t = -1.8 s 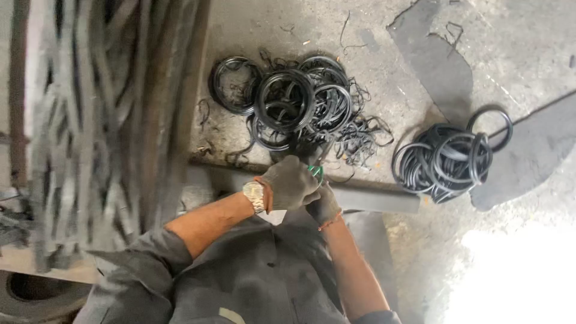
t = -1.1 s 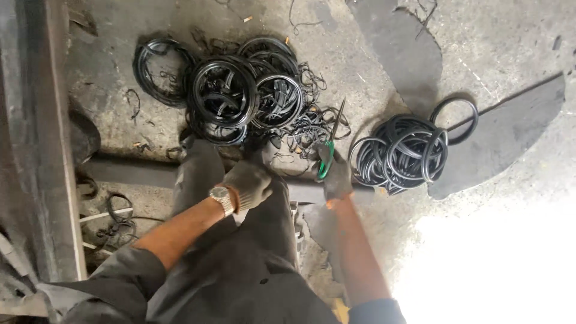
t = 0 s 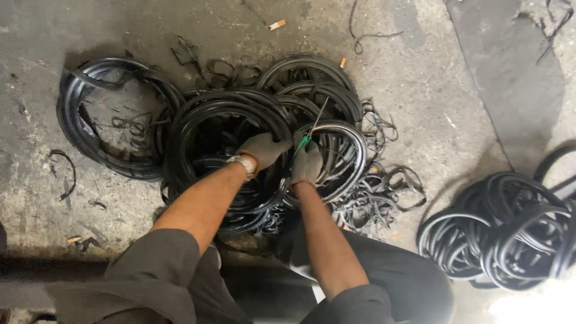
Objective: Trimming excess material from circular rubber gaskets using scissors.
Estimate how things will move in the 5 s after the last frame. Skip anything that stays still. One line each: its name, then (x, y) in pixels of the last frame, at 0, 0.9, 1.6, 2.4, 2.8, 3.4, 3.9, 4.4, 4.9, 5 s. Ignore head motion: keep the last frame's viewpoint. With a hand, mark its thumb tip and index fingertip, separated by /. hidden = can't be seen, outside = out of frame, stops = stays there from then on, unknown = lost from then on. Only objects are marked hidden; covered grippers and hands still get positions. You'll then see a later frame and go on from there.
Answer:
green-handled scissors: (310, 133) (317, 112) (312, 172) (301, 205) (295, 199) (299, 192) (280, 210) (270, 206) (283, 217) (282, 227)
black rubber gasket with ragged edges: hidden (279, 129) (285, 219) (282, 231) (264, 190) (233, 176) (229, 198) (242, 206) (211, 192) (213, 196)
black rubber gasket: (230, 149) (139, 154) (167, 223) (133, 212) stops
left hand: (291, 145)/(275, 158) (193, 148)/(186, 148) (218, 238)/(214, 239) (277, 186)/(290, 181) (253, 175)/(268, 175) (259, 193)/(248, 189) (241, 202)/(245, 189) (222, 175)/(245, 168) (196, 179)/(223, 171) (197, 181)/(225, 171)
right hand: (300, 134)/(304, 144) (286, 136)/(285, 145) (295, 175)/(293, 182) (284, 217)/(289, 220) (276, 213)/(290, 215) (284, 195)/(295, 191) (274, 223)/(281, 207) (250, 225)/(259, 212) (280, 233)/(292, 224) (283, 244)/(291, 223)

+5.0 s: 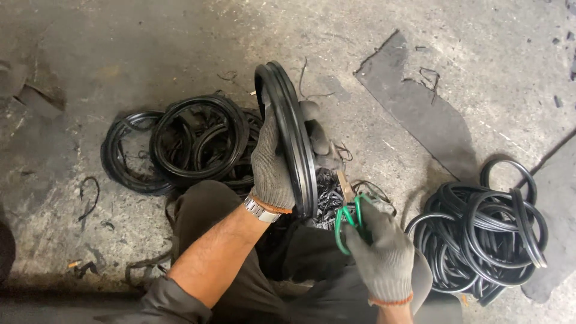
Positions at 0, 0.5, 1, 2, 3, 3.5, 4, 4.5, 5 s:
green-handled scissors: (349, 203) (329, 241) (322, 232) (323, 229) (327, 233) (325, 227) (328, 233) (329, 227) (332, 234)
black rubber gasket with ragged edges: (286, 141) (275, 152) (263, 148) (263, 154) (271, 159) (268, 159) (276, 159) stops
left hand: (267, 111)/(315, 107) (261, 114)/(300, 99) (257, 112)/(291, 110) (258, 120)/(295, 118) (267, 133)/(286, 123) (270, 137)/(295, 142) (276, 137)/(302, 142) (291, 144)/(303, 148) (275, 132)/(304, 140)
right hand: (349, 226)/(362, 200) (329, 256)/(343, 241) (313, 248)/(339, 234) (314, 246)/(338, 230) (320, 249)/(345, 231) (319, 243)/(343, 227) (323, 251)/(346, 232) (321, 246)/(346, 228) (327, 253)/(347, 234)

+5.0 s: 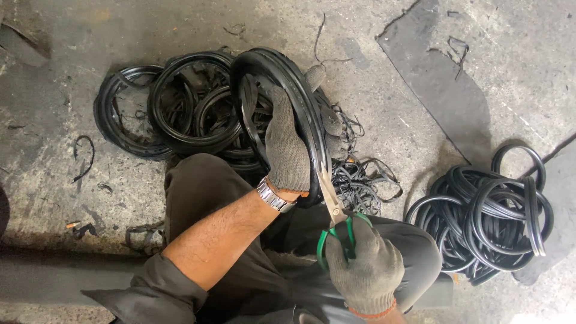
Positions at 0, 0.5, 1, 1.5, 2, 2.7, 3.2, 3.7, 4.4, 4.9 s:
green-handled scissors: (337, 215) (337, 208) (337, 199) (356, 173) (351, 194) (328, 229) (332, 219) (330, 215) (331, 204) (360, 182)
black rubber gasket with ragged edges: (279, 127) (277, 128) (280, 126) (298, 130) (314, 139) (283, 128) (278, 128) (274, 129) (275, 130) (295, 131)
left hand: (281, 100)/(312, 110) (294, 118)/(312, 126) (313, 133)/(311, 125) (322, 127)/(352, 119) (307, 105)/(351, 97) (273, 83)/(327, 79) (270, 86)/(317, 81) (267, 83)/(315, 79) (271, 89)/(314, 85) (302, 117)/(335, 128)
right hand: (330, 235)/(354, 216) (328, 228)/(356, 212) (330, 219)/(357, 204) (348, 195)/(375, 182) (330, 215)/(348, 195) (322, 245)/(349, 231) (325, 234)/(351, 221) (322, 231)/(349, 218) (323, 222)/(350, 209) (357, 201)/(373, 187)

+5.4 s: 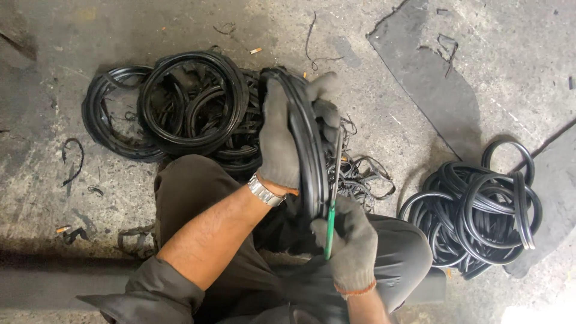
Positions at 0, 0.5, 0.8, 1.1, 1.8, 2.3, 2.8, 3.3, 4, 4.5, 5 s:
green-handled scissors: (333, 200) (325, 224) (327, 218) (326, 216) (334, 196) (337, 191) (333, 221) (323, 215) (324, 212) (331, 200) (331, 213)
black rubber gasket with ragged edges: (295, 146) (268, 129) (266, 128) (266, 127) (275, 131) (289, 144) (278, 129) (270, 129) (265, 125) (277, 131) (274, 131)
left hand: (269, 81)/(334, 81) (257, 88)/(313, 103) (257, 92)/(305, 104) (262, 97)/(301, 110) (278, 97)/(338, 98) (288, 106)/(353, 113) (262, 83)/(323, 92) (273, 105)/(308, 124) (267, 90)/(306, 114) (260, 91)/(321, 91) (267, 98)/(323, 100)
right hand: (315, 223)/(329, 205) (321, 239)/(342, 223) (319, 233)/(346, 219) (318, 233)/(346, 217) (330, 219)/(356, 203) (317, 215)/(333, 196) (329, 239)/(344, 218) (317, 230)/(344, 217) (317, 229)/(344, 212) (327, 221)/(349, 204) (324, 229)/(350, 214)

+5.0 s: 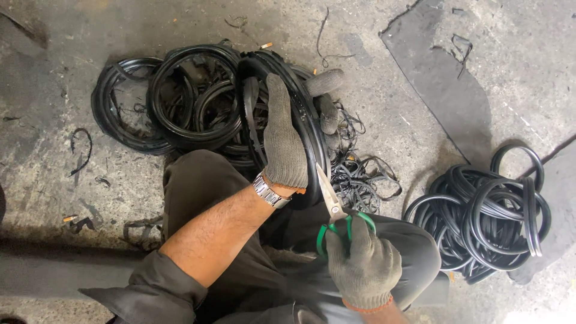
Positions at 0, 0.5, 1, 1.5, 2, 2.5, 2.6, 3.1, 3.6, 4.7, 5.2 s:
green-handled scissors: (337, 213) (340, 206) (346, 192) (346, 167) (347, 188) (337, 220) (334, 224) (330, 214) (333, 212) (331, 209) (328, 209)
black rubber gasket with ragged edges: (282, 129) (282, 127) (287, 121) (291, 123) (298, 138) (289, 134) (284, 131) (277, 136) (273, 134) (266, 141) (270, 138)
left hand: (276, 95)/(333, 98) (287, 92)/(345, 98) (297, 104)/(329, 108) (314, 133)/(350, 137) (296, 111)/(345, 120) (270, 87)/(351, 81) (268, 84)/(344, 80) (273, 104)/(311, 115) (276, 118)/(298, 122) (256, 97)/(310, 114) (254, 92)/(309, 95)
right hand: (329, 229)/(356, 215) (331, 224)/(360, 208) (338, 217)/(370, 198) (338, 190)/(368, 176) (322, 208)/(340, 194) (335, 239)/(350, 217) (328, 244)/(352, 224) (324, 232)/(349, 213) (331, 231)/(347, 212) (324, 230)/(349, 210) (323, 230)/(345, 208)

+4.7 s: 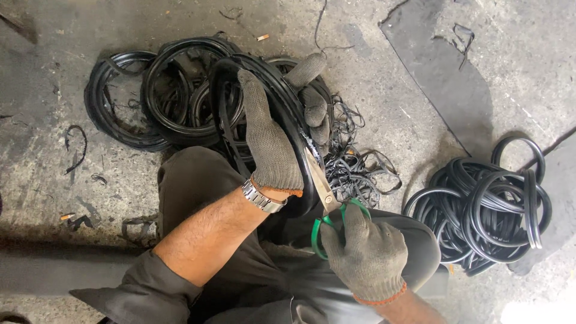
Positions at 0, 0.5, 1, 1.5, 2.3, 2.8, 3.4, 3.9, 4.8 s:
green-handled scissors: (330, 203) (328, 204) (331, 200) (332, 212) (336, 210) (337, 197) (357, 175) (382, 118) (335, 209)
black rubber gasket with ragged edges: (264, 134) (267, 131) (264, 134) (268, 130) (272, 126) (272, 126) (283, 122) (300, 118) (290, 146)
left hand: (252, 89)/(309, 106) (250, 84)/(307, 86) (255, 86)/(315, 100) (257, 85)/(313, 111) (267, 82)/(334, 82) (270, 86)/(338, 81) (310, 121)/(332, 136) (352, 169)/(350, 189) (246, 60)/(331, 64)
right hand: (324, 225)/(348, 205) (323, 225)/(345, 203) (324, 222)/(349, 201) (332, 232)/(347, 213) (328, 228)/(356, 212) (329, 218)/(360, 204) (348, 204)/(380, 192) (390, 145)/(404, 146) (317, 228)/(327, 210)

